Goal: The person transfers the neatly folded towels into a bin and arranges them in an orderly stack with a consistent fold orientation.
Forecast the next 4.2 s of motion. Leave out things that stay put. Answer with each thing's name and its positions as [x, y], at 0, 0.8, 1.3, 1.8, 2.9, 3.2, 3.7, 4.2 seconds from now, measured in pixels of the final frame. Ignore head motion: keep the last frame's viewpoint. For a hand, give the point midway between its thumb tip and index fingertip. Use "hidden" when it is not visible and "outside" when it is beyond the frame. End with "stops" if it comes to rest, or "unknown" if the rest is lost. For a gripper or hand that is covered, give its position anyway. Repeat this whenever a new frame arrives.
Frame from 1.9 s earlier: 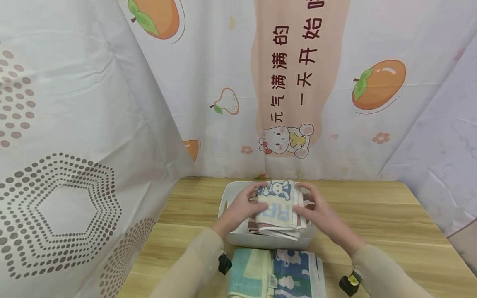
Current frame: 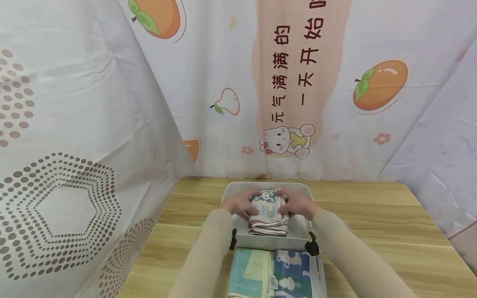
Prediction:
left hand: [259, 205] [258, 210] [258, 211] [258, 211] [256, 205] [255, 206] [247, 220] [239, 233]
right hand: [275, 204] [276, 211] [279, 214] [280, 216] [296, 201] [304, 197] [312, 201] [312, 210]

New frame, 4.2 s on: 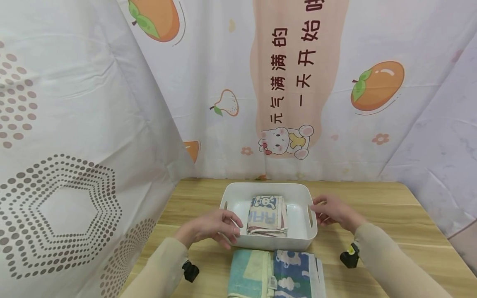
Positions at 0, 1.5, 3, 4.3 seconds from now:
left hand: [238, 233] [229, 264] stops

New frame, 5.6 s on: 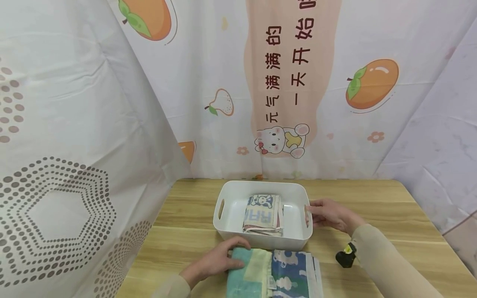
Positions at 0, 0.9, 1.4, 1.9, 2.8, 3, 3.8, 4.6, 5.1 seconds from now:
teal and yellow towel: [249, 274] [256, 245] [259, 222] [261, 216] [263, 205] [263, 204] [266, 202] [266, 201] [265, 205]
left hand: [246, 260] [248, 228] [251, 205] [253, 199] [253, 189] [252, 187] [254, 187] [256, 195] [257, 198]
right hand: [306, 210] [305, 209] [306, 210] [302, 191] [284, 196] [280, 200] [280, 196] [276, 192] [274, 197]

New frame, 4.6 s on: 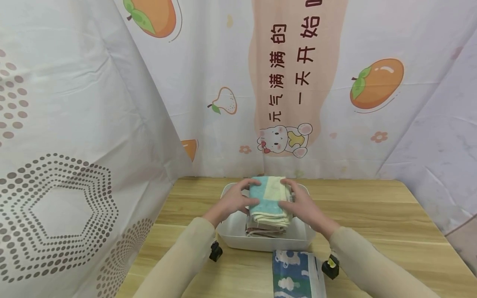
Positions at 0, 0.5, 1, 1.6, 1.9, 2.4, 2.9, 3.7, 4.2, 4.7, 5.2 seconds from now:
teal and yellow towel: [269, 200] [268, 205] [266, 208] [266, 211] stops
left hand: [259, 194] [259, 198] [258, 205] [259, 209] [258, 210] [258, 211] [258, 212] [252, 211] [252, 206] [256, 219] [256, 251]
right hand: [279, 192] [276, 197] [276, 203] [276, 206] [277, 210] [278, 212] [279, 212] [282, 209] [292, 203] [310, 206] [332, 225]

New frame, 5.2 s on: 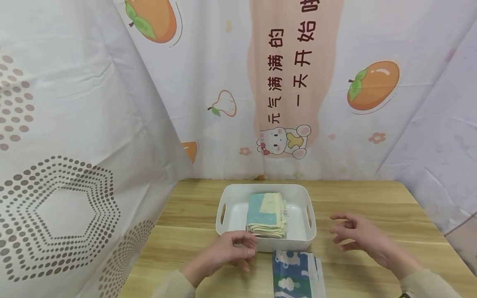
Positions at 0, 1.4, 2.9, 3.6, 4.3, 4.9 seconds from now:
left hand: [256, 251] [265, 275] [268, 275] [276, 278] [280, 280] [282, 280]
right hand: [331, 225] [327, 259] [313, 267] [311, 270] stops

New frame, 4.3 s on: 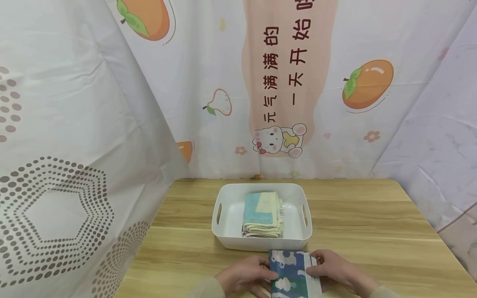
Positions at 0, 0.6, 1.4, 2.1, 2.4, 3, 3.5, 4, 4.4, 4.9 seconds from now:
dark blue patterned towel: [294, 275] [295, 275] [294, 275] [294, 275] [295, 276] [295, 277] [293, 274] [293, 270] [291, 264] [285, 246]
left hand: [277, 280] [279, 279] [278, 279] [279, 278] [280, 278] [281, 277] [278, 274] [276, 262] [273, 252] [265, 233]
right hand: [306, 271] [306, 271] [306, 272] [307, 273] [308, 273] [310, 272] [310, 268] [310, 261] [309, 251] [306, 231]

